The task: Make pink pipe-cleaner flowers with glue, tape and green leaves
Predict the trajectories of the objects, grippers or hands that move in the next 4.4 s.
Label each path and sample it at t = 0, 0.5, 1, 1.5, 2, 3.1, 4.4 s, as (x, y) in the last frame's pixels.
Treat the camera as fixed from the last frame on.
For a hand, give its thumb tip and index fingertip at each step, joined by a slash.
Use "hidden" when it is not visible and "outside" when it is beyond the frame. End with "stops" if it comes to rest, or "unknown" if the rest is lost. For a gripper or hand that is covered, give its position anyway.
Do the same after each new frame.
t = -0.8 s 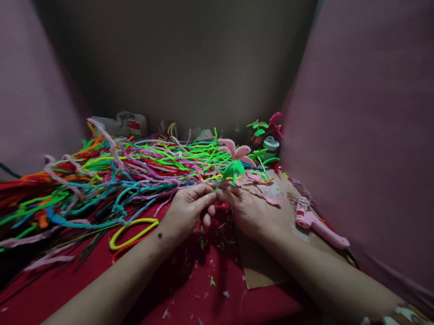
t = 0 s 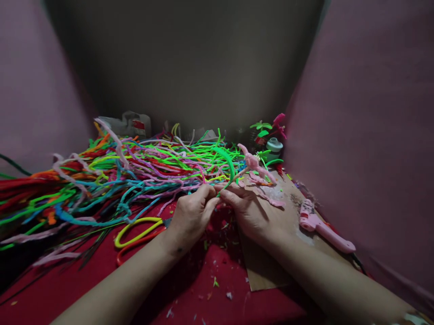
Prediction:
left hand: (219, 200)/(219, 199) (222, 195)/(219, 204) (224, 195)/(226, 200) (219, 196)/(222, 197) (223, 196)/(222, 202) (218, 197)/(218, 197) (223, 201)/(222, 211)
right hand: (221, 192)/(221, 202) (220, 194)/(207, 192) (224, 193)/(213, 195) (221, 192)/(208, 191) (221, 195)/(211, 188) (222, 192)/(215, 194) (221, 196)/(208, 190)

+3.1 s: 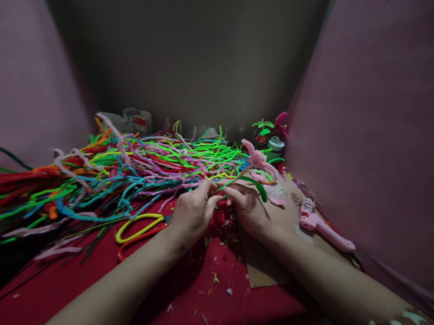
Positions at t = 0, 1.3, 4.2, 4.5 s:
pink pipe-cleaner flower with green leaf: (254, 167) (250, 159) (249, 181) (249, 181)
scissors with red and yellow handles: (149, 230) (149, 230) (201, 266) (206, 253)
left hand: (219, 195)/(219, 195) (225, 198)/(223, 208) (215, 276)/(214, 273) (223, 266)/(217, 275)

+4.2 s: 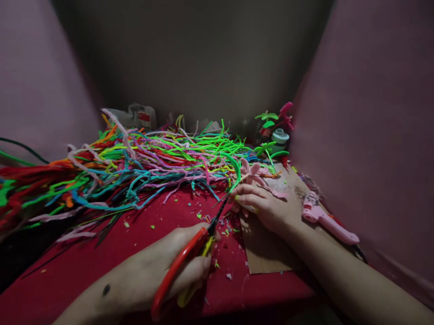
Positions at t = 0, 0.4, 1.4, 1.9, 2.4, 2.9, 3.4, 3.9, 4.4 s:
scissors with red and yellow handles: (199, 250) (206, 239) (212, 231) (205, 222) (197, 213) (163, 216) stops
left hand: (213, 260)/(212, 258) (221, 252)/(216, 260) (214, 235)/(212, 230) unknown

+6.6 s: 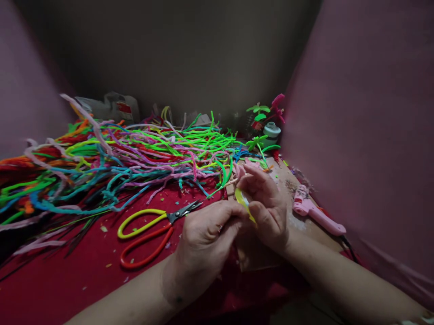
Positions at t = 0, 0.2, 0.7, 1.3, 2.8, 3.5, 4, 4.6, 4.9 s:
yellow tape roll with white core: (245, 207) (249, 204) (230, 195) (229, 201) (231, 203) (230, 204) (227, 199) (227, 196) (224, 195)
left hand: (241, 215)/(246, 216) (232, 200)/(236, 182) (220, 200)/(222, 204) (220, 202)/(222, 209) (219, 204)/(221, 211) (220, 204)/(222, 214) (216, 200)/(219, 207) (215, 198)/(218, 205) (216, 201)/(215, 207)

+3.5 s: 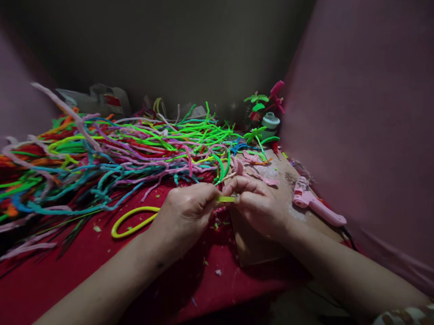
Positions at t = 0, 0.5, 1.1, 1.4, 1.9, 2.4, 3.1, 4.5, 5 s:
yellow tape roll with white core: (227, 199) (224, 194) (224, 191) (221, 190) (222, 187) (222, 189) (223, 186) (227, 176) (225, 190)
left hand: (217, 199)/(218, 209) (212, 195)/(216, 203) (211, 194)/(214, 200) (212, 196)/(211, 202) (209, 193)/(211, 199) (214, 198)/(214, 203) (211, 193)/(213, 197) (202, 167)/(203, 164) (219, 186)/(216, 188)
right hand: (238, 205)/(230, 199) (235, 202)/(226, 196) (237, 188)/(232, 180) (230, 187)/(234, 191) (237, 177)/(238, 187) (235, 185)/(236, 191) (237, 176)/(239, 185) (239, 178)/(236, 181) (239, 176)/(234, 193)

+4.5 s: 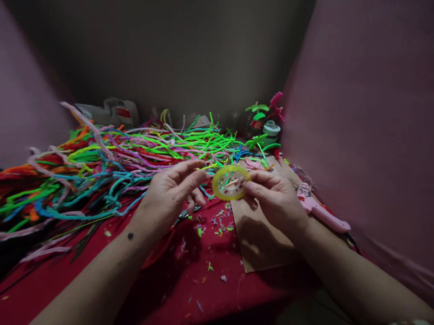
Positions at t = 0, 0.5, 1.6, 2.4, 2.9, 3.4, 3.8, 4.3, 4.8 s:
pink pipe-cleaner flower with green leaf: (234, 178) (234, 178) (234, 178) (250, 155) (228, 182) (223, 186) (249, 132) (238, 137) (239, 137)
yellow tape roll with white core: (231, 182) (230, 196) (254, 210) (250, 216) stops
left hand: (209, 174)/(209, 171) (224, 192)/(221, 194) (208, 200)/(206, 203) (225, 200)/(224, 203) (213, 180)/(206, 199) (204, 171)/(205, 196) (205, 178)/(207, 182) (207, 184)/(209, 188) (206, 182)/(207, 187)
right hand: (243, 184)/(239, 187) (242, 183)/(238, 199) (260, 219)/(252, 216) (225, 193)/(226, 199) (225, 203)/(214, 209) (220, 207)/(209, 207) (252, 158)/(251, 165) (254, 152)/(253, 152) (259, 159)/(254, 159)

